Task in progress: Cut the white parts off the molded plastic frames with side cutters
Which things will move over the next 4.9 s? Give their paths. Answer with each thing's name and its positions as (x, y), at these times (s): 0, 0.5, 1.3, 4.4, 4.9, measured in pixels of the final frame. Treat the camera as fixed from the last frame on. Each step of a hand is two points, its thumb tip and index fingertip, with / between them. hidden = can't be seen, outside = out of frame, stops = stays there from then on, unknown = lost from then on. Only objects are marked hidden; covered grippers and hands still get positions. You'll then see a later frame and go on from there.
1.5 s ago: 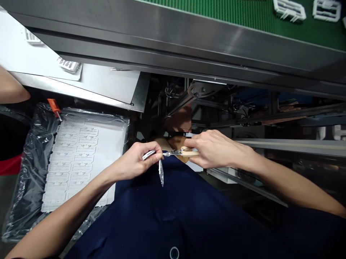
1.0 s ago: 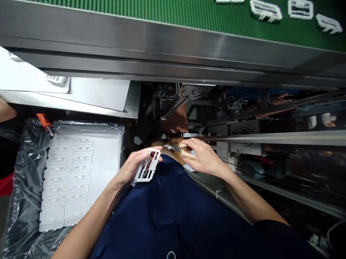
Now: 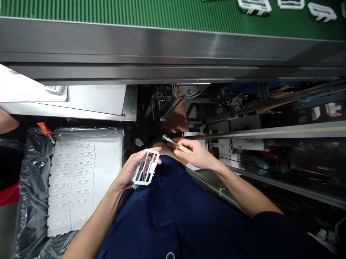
side cutters with tan handles: (176, 145) (185, 133) (185, 137) outside outside
stack of white plastic frames: (142, 171) (142, 166) (145, 156) hidden hidden
white plastic frame: (147, 167) (147, 155) (165, 144) hidden hidden
left hand: (147, 151)/(159, 150) (143, 140)/(155, 138) (142, 128)/(154, 131) unknown
right hand: (177, 153)/(179, 154) (183, 140)/(184, 142) (173, 149)/(178, 149) outside outside

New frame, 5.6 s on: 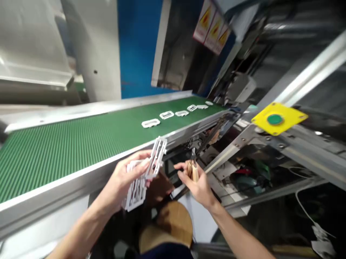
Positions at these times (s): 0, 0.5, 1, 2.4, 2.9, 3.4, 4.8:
side cutters with tan handles: (194, 164) (151, 186) (154, 188) (155, 258) (154, 228) (132, 238) (142, 244)
stack of white plastic frames: (136, 189) outside outside outside outside outside outside
white plastic frame: (156, 158) (131, 225) (140, 221) (129, 235) outside outside outside
left hand: (149, 159)/(154, 152) (124, 234)/(135, 224) (131, 229)/(143, 221) (128, 231)/(129, 224) (105, 258)/(105, 248) outside/(117, 240) outside
right hand: (181, 173)/(184, 171) (144, 201)/(146, 198) (147, 203)/(150, 199) (148, 247)/(146, 246) (142, 247)/(143, 243) outside/(128, 258) outside

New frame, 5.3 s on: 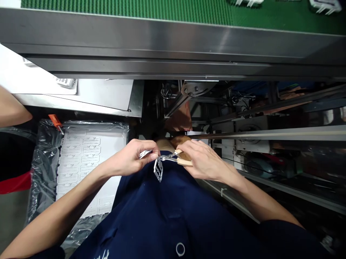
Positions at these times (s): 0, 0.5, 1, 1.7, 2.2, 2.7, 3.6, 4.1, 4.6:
side cutters with tan handles: (175, 158) (176, 158) (181, 148) (177, 147) (177, 143) (182, 134) (174, 143) (175, 140) (188, 133)
stack of white plastic frames: (145, 153) (149, 154) (149, 155) (150, 161) (149, 160) (149, 158) (146, 156) (147, 153) (148, 147)
white plastic frame: (158, 169) (160, 170) (162, 167) (154, 157) (153, 157) (154, 152) (154, 146) (155, 146) (183, 127)
left hand: (158, 156)/(157, 159) (161, 156)/(160, 161) (163, 161)/(162, 156) (153, 145)/(164, 143) (152, 144)/(163, 144) (151, 136)/(161, 135) (144, 129)/(157, 129) (145, 130)/(156, 128) (141, 126)/(159, 128)
right hand: (183, 161)/(178, 154) (191, 160)/(186, 154) (190, 152)/(194, 153) (182, 151)/(178, 144) (182, 147)/(183, 148) (176, 142)/(178, 145) (162, 155)/(168, 153) (165, 151)/(167, 151) (184, 137)/(185, 133)

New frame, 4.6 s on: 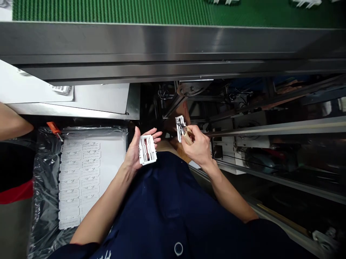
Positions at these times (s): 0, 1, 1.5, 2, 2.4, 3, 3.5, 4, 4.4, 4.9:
side cutters with tan handles: (185, 133) outside outside (183, 131) (197, 119) (178, 134) (175, 133) (169, 145) (169, 153) (162, 158)
stack of white plastic frames: (147, 150) hidden hidden (156, 125) (155, 151) (153, 130) (142, 139) (147, 149) (135, 161) (135, 163)
white plastic frame: hidden outside outside (184, 146) (172, 131) (167, 150) (166, 152) (157, 164) (150, 172) (149, 175)
right hand: (182, 138)/(183, 133) outside outside (194, 147)/(183, 129) (183, 129)/(187, 129) (171, 146)/(175, 143) (167, 148)/(172, 144) (162, 161)/(161, 152) (171, 159)/(168, 155) (172, 158)/(169, 155)

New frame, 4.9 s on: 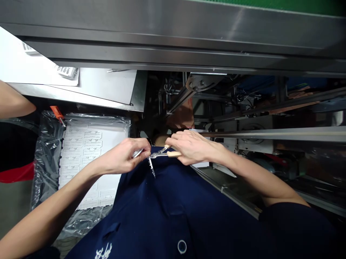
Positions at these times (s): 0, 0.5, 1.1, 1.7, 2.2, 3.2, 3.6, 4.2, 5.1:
side cutters with tan handles: (165, 152) (165, 149) (168, 138) (170, 145) (171, 133) (171, 141) (170, 142) (170, 143) (167, 138)
stack of white plastic frames: (138, 153) (136, 153) (144, 153) (140, 161) (140, 159) (141, 159) (141, 159) (141, 159) (141, 153)
white plastic frame: (151, 166) (152, 166) (155, 159) (145, 154) (142, 151) (144, 153) (144, 154) (144, 154) (147, 142)
left hand: (151, 154)/(147, 159) (151, 153)/(149, 157) (158, 156)/(158, 143) (144, 138)/(154, 140) (140, 136)/(154, 138) (141, 140)/(155, 139) (141, 140)/(155, 141) (143, 141)/(155, 142) (142, 129)/(151, 125)
right hand: (175, 153)/(172, 149) (178, 148)/(176, 150) (168, 145)/(172, 144) (172, 148)/(171, 144) (174, 139)/(175, 138) (179, 144)/(177, 143) (178, 146)/(176, 145) (179, 146)/(177, 146) (159, 150)/(163, 147)

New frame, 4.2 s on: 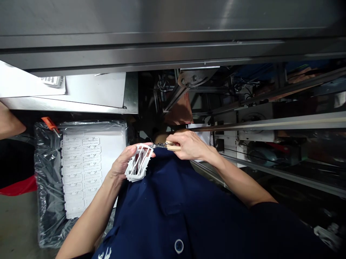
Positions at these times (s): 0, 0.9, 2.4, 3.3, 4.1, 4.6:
side cutters with tan handles: (167, 145) (163, 141) (164, 138) (173, 130) (156, 140) (137, 123)
stack of white plastic frames: (137, 165) (137, 159) (142, 155) (143, 148) (145, 144) (121, 132)
white plastic frame: (139, 161) (142, 147) (148, 139) (154, 134) hidden hidden
left hand: (137, 148)/(151, 146) (136, 134)/(145, 129) (139, 131)/(143, 124) (134, 125)/(147, 123) (139, 126)/(143, 129) (119, 127)/(123, 125)
right hand: (176, 148)/(173, 148) (156, 154)/(159, 151) (151, 152)/(159, 145) (161, 140)/(166, 138) (150, 146)/(155, 142) (126, 133)/(134, 131)

